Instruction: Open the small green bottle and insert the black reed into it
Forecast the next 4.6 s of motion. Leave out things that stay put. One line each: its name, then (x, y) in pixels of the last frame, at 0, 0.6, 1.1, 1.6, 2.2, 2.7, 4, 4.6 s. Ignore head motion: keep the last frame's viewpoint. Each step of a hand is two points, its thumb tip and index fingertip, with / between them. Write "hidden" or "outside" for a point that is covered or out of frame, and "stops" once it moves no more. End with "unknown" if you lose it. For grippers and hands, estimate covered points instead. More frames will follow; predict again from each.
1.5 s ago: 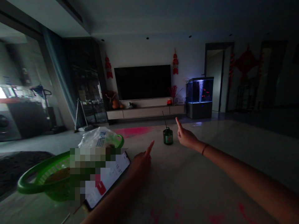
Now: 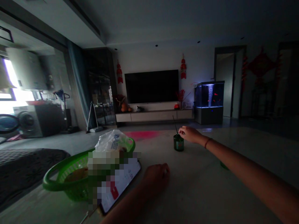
thin black reed: (176, 126) (175, 127) (173, 125) (172, 125) (179, 120) (196, 160) stops
right hand: (181, 135)/(179, 135) (178, 133)/(178, 133) (179, 133)/(178, 134) (179, 133)/(176, 134) (179, 114)/(177, 116) (183, 122)/(182, 125) (179, 136)/(178, 133) (188, 116)/(189, 118)

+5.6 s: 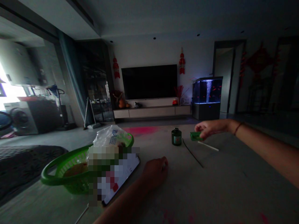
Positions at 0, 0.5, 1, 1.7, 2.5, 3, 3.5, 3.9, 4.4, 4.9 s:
green bottle cap: (195, 136) (176, 126) stops
thin black reed: (192, 154) (192, 154) (192, 154) (192, 154) (192, 154) (192, 154) (192, 154) (192, 154) (191, 146) (192, 145)
white wick stick: (208, 146) (208, 146) (208, 146) (208, 146) (208, 146) (208, 146) (208, 145) (189, 147) (188, 139) (190, 141)
right hand: (202, 140)/(196, 136) (176, 130)/(176, 125) (174, 134)/(175, 131) (182, 127)/(184, 127) (182, 123)/(182, 124) (188, 126)/(188, 126) (199, 140)/(202, 142) (187, 148)/(189, 148) (190, 143)/(188, 142) (197, 142)/(196, 144)

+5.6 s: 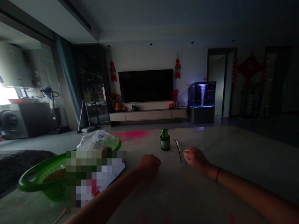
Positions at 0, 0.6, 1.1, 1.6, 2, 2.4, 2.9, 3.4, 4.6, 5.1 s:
small green glass bottle: (165, 143) (165, 143) (165, 143) (165, 143) (165, 143) (165, 143) (164, 144) (165, 143) (170, 162) (173, 161)
green bottle cap: (165, 133) (165, 133) (165, 133) (165, 133) (165, 133) (165, 133) (164, 133) (165, 133) (170, 147) (173, 147)
left hand: (155, 170)/(155, 172) (160, 170)/(160, 176) (151, 145)/(153, 164) (159, 150)/(157, 169) (154, 162)/(151, 167) (152, 163)/(150, 167) (153, 163)/(151, 167) (153, 163)/(151, 166) (158, 163)/(158, 159) (179, 172)/(172, 156)
right hand: (187, 155)/(189, 160) (188, 162)/(190, 168) (194, 140)/(201, 158) (189, 145)/(197, 162) (182, 147)/(181, 156) (169, 134)/(172, 132) (161, 141)/(164, 137) (160, 141)/(164, 138) (165, 159)/(167, 152) (170, 145)/(173, 144)

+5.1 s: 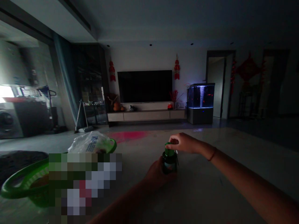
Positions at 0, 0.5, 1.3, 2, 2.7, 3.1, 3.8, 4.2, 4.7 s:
left hand: (176, 175)/(169, 159) (178, 170)/(171, 155) (179, 167)/(171, 154) (179, 167)/(172, 155) (179, 167)/(171, 154) (178, 168)/(171, 155) (176, 167)/(169, 151) (178, 166)/(170, 151) (179, 166)/(169, 152)
right hand: (166, 147)/(170, 147) (170, 151)/(171, 147) (177, 149)/(167, 147) (167, 142)/(167, 138) (173, 149)/(163, 138) (170, 147)/(165, 142) (170, 146)/(167, 138) (169, 147)/(165, 134) (177, 144)/(170, 137)

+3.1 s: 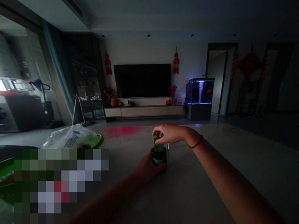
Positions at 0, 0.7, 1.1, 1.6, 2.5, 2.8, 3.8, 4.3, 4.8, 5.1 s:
right hand: (156, 144)/(153, 138) (157, 143)/(155, 134) (155, 144)/(154, 131) (165, 141)/(159, 134) (160, 147)/(157, 137) (161, 145)/(157, 138) (153, 141)/(154, 136) (155, 142)/(154, 132) (157, 142)/(152, 136) (152, 141)/(153, 131)

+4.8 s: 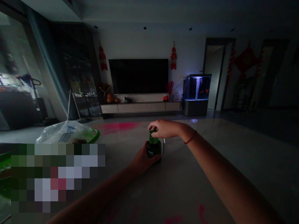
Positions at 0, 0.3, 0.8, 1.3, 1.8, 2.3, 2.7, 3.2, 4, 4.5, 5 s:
green bottle cap: (154, 137) (154, 138) (152, 138) (151, 138) (156, 128) (174, 139) (174, 141) (178, 143) (180, 140) (181, 142) (181, 143)
right hand: (152, 136)/(148, 130) (147, 135)/(148, 126) (150, 136)/(149, 127) (151, 139)/(149, 128) (156, 125)/(152, 124) (174, 140)/(171, 138) (176, 143)/(173, 140) (183, 146)/(181, 143) (176, 140)/(176, 139) (179, 141)/(181, 140) (172, 138)/(174, 137)

